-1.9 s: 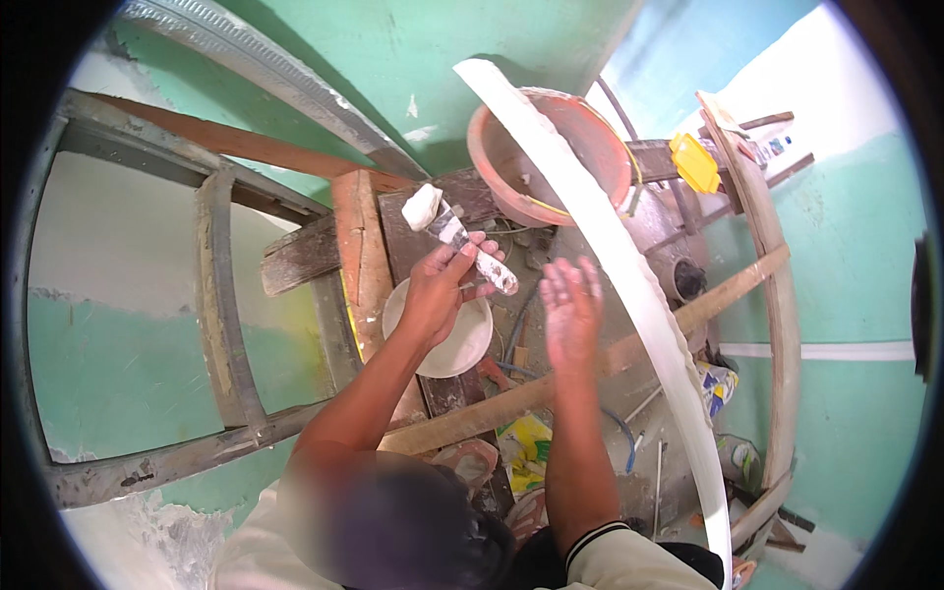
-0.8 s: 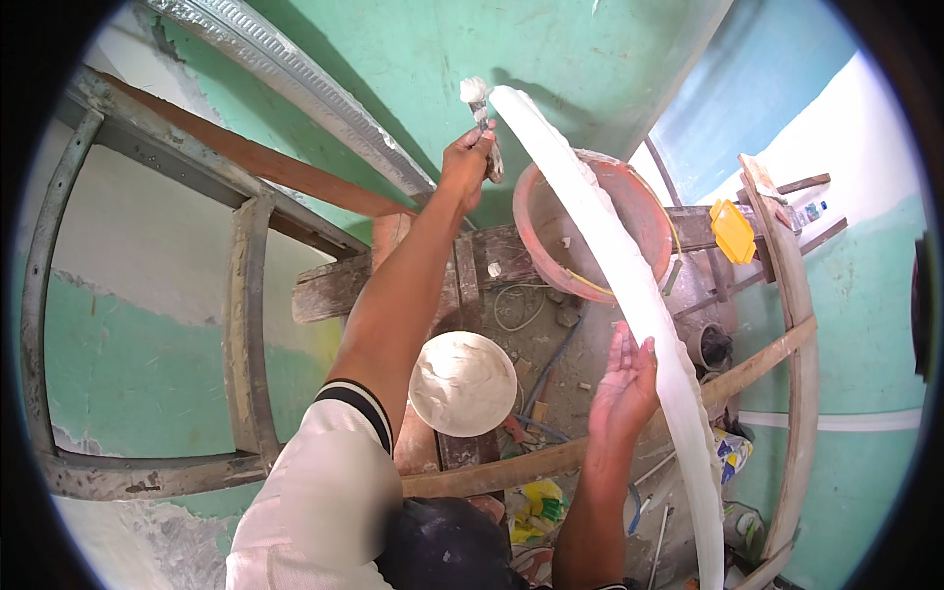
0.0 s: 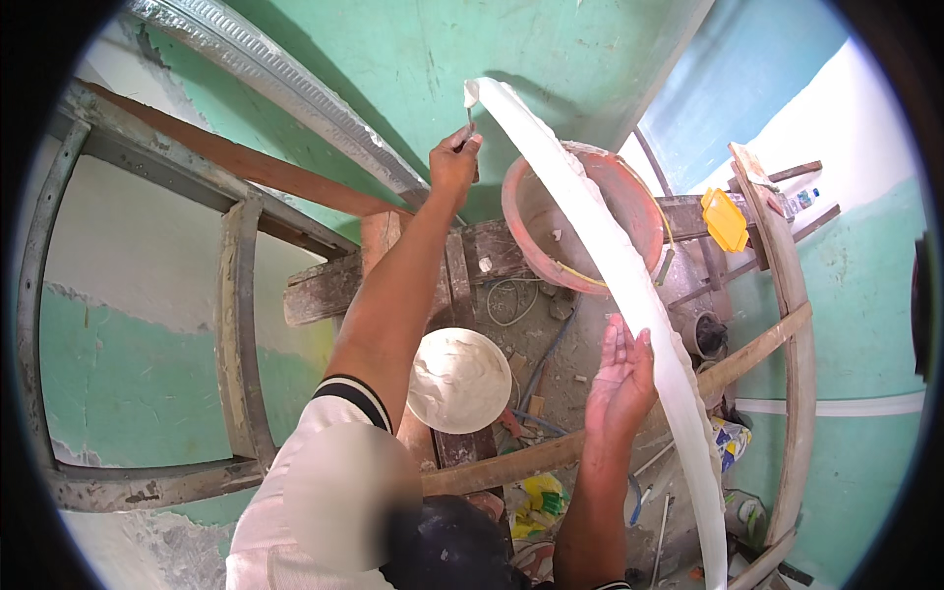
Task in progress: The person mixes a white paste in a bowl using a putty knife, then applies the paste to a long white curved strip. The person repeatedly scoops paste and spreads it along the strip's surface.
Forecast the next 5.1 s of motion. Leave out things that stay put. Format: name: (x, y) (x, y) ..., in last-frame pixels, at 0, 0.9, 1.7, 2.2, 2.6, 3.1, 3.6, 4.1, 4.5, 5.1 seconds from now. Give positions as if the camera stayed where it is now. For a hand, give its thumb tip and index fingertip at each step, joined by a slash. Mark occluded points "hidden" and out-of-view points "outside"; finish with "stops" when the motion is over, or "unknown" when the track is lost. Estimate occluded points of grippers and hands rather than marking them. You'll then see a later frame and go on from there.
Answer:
putty knife: (470, 124) (473, 123) (481, 144) (464, 126) (492, 134) (486, 169) (498, 141) (511, 157) (501, 155) (410, 283)
left hand: (480, 137)/(478, 128) (483, 140)/(474, 131) (485, 168)/(478, 151) (471, 147)/(456, 136) (503, 153)/(489, 136) (488, 189)/(477, 172) (502, 163)/(495, 146) (518, 174)/(506, 152) (503, 186)/(494, 163) (418, 308)/(421, 295)

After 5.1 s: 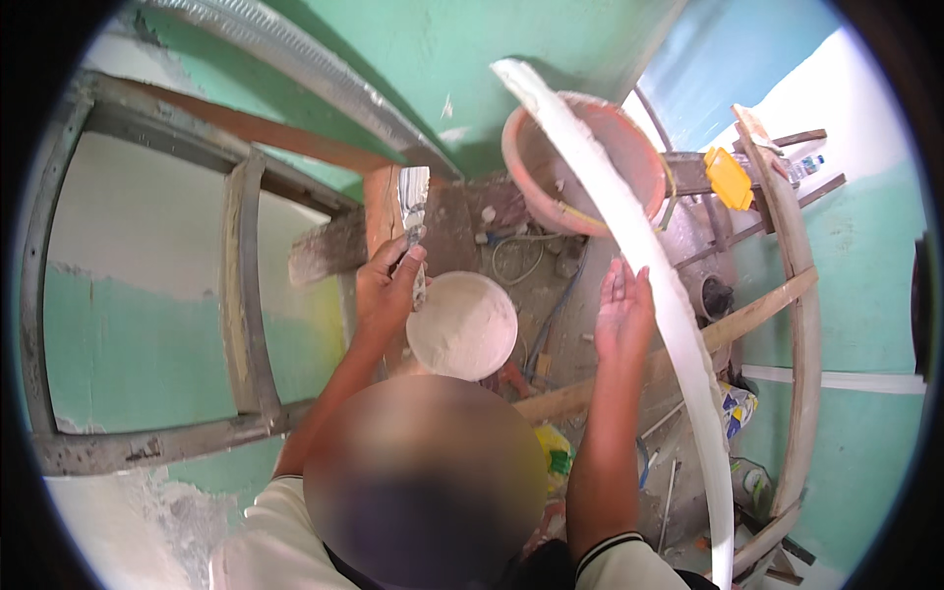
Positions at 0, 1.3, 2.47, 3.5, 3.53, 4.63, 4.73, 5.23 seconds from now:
putty knife: (413, 229) (467, 329) (494, 118) (518, 162) (520, 165) (537, 190) (533, 160) (553, 189)
left hand: (421, 252)/(424, 241) (455, 327)/(452, 334) (498, 138)/(491, 121) (514, 183)/(515, 161) (514, 186)/(516, 163) (533, 212)/(535, 188) (534, 189)/(532, 164) (548, 211)/(546, 187)
right hand: (648, 269)/(635, 257) (528, 343)/(522, 323) (689, 325)/(678, 303) stops

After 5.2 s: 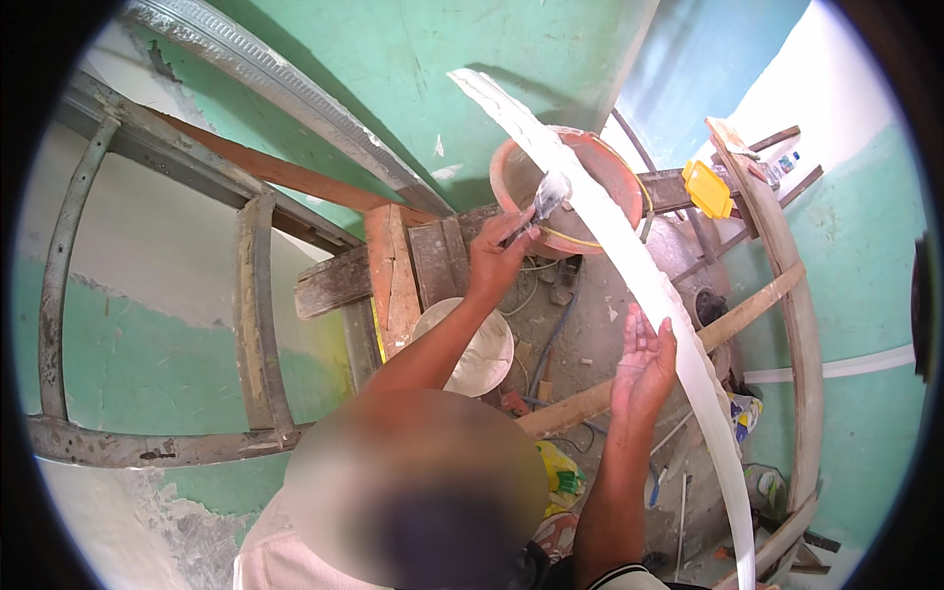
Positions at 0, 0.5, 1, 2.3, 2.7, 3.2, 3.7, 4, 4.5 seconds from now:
putty knife: (535, 214) (535, 222) (490, 194) (488, 167) (477, 142) (449, 109) (440, 143) (416, 200) (427, 339)
left hand: (533, 234)/(529, 213) (529, 243)/(528, 221) (499, 215)/(489, 193) (486, 187)/(488, 171) (473, 155)/(478, 144) (445, 117)/(449, 107) (438, 149)/(438, 141) (417, 206)/(421, 196) (416, 340)/(413, 339)
right hand: (672, 321)/(659, 303) (671, 322)/(658, 303) (670, 321)/(659, 303) (667, 325)/(654, 308) (674, 327)/(660, 310) (675, 330)/(662, 315) (671, 329)/(659, 312) (663, 320)/(651, 307) (595, 331)/(592, 319)

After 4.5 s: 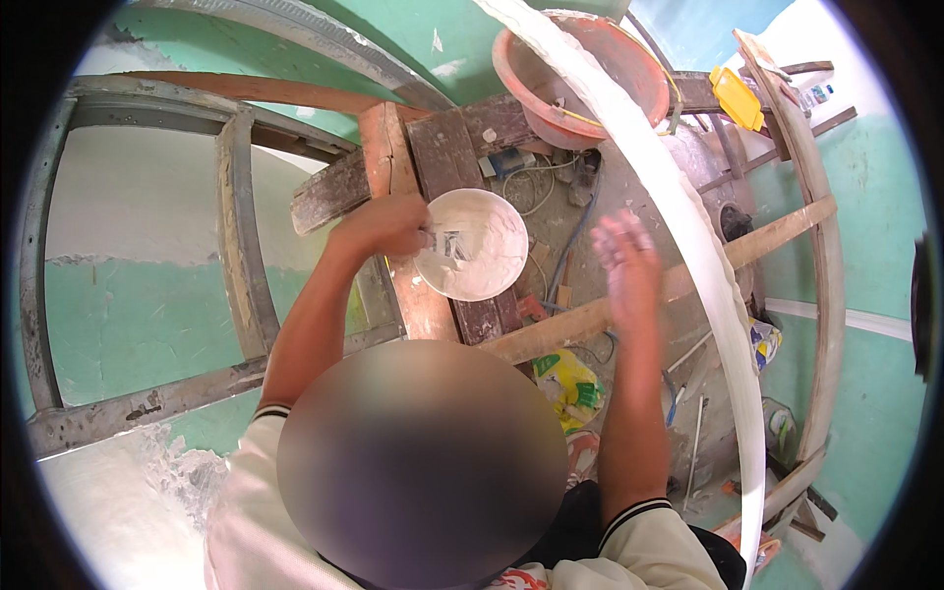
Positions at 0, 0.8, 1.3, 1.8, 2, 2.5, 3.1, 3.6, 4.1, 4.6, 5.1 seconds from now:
putty knife: (434, 239) (479, 249) (505, 200) (582, 155) (593, 155) (601, 185) (616, 193) (612, 229) (631, 230) (648, 229) (654, 249)
left hand: (422, 241)/(419, 240) (465, 242)/(464, 249) (492, 204)/(507, 202) (582, 178)/(587, 159) (592, 179)/(589, 152) (596, 205)/(597, 176) (613, 212)/(613, 182) (610, 243)/(612, 215) (621, 244)/(626, 219) (637, 247)/(639, 221) (638, 270)/(646, 244)
right hand: (623, 229)/(618, 217) (541, 283)/(531, 261) (698, 297)/(698, 274) (723, 293)/(711, 271) (726, 295)/(712, 273) (728, 292)/(713, 270) (724, 293)/(711, 270) (724, 294)/(710, 274) (723, 296)/(711, 274) (751, 321)/(723, 279) (752, 325)/(724, 280)

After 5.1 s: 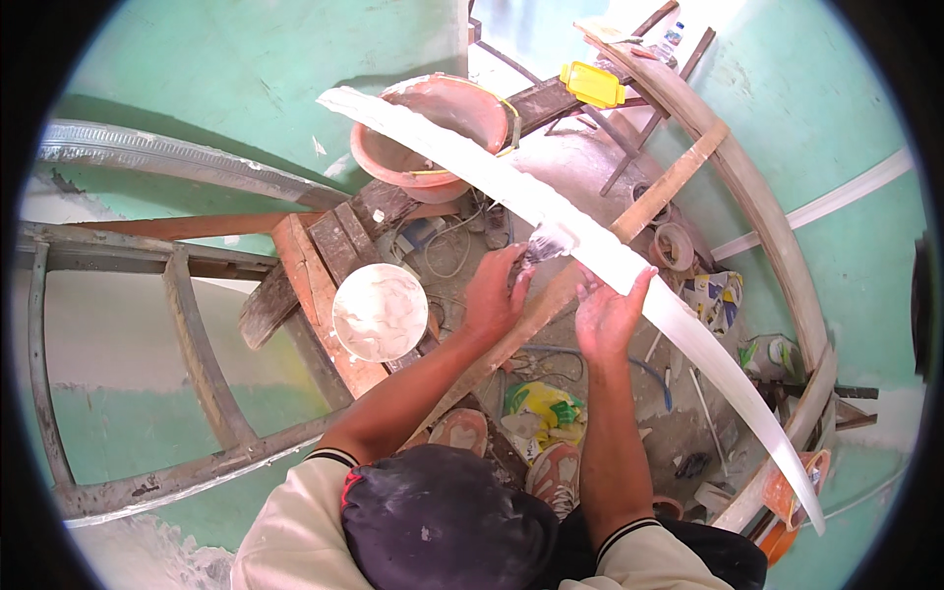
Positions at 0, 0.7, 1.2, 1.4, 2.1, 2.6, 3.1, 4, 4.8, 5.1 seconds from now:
putty knife: (534, 252) (452, 234) (458, 228) (460, 231) (458, 216) (366, 228) (421, 270) (407, 290) (404, 300) (492, 312)
left hand: (528, 277)/(523, 251) (465, 252)/(448, 233) (474, 237)/(460, 221) (480, 225)/(464, 216) (486, 205)/(464, 199) (381, 211)/(369, 209) (410, 259)/(430, 252) (346, 318)/(349, 307) (338, 325)/(345, 313) (340, 260)/(357, 257)
right hand: (657, 272)/(613, 247) (654, 268)/(612, 247) (649, 266)/(610, 245) (649, 269)/(613, 249) (644, 269)/(611, 248) (639, 269)/(598, 252) (486, 314)/(483, 307) (420, 290)/(427, 292) (415, 315)/(420, 304) (494, 328)/(503, 311)

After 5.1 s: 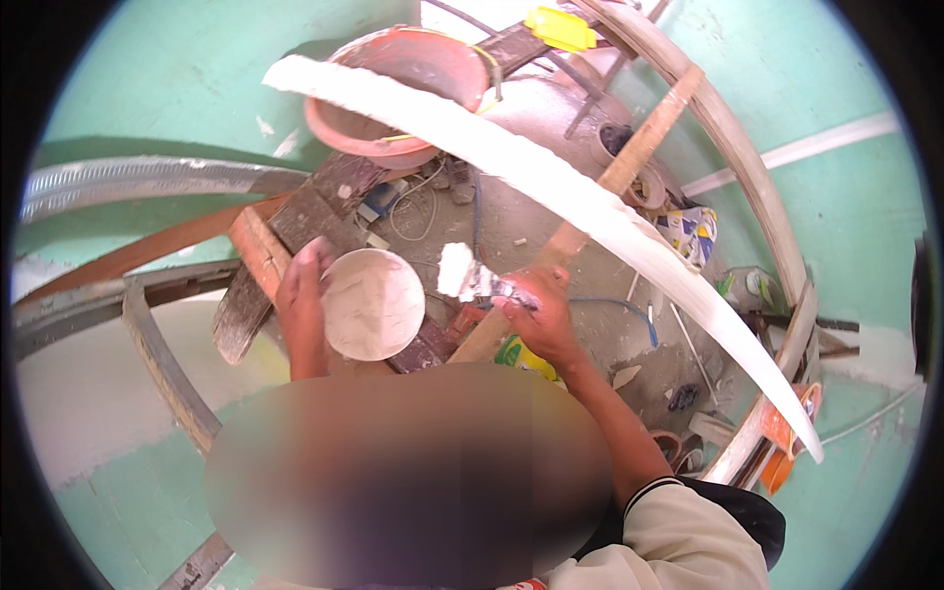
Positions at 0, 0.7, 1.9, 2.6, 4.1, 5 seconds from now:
putty knife: (491, 286) (557, 249) (615, 295) (664, 337) (654, 363) (630, 307)
left hand: (310, 256)/(327, 247) (418, 161)/(520, 164) (418, 157)/(501, 162) (423, 159)/(497, 163) (424, 159)/(486, 158) (423, 164)/(496, 165)
right hand: (497, 303)/(503, 282) (562, 264)/(565, 249) (608, 298)/(608, 283) (652, 333)/(652, 319) (652, 369)/(655, 360) (610, 308)/(616, 308)

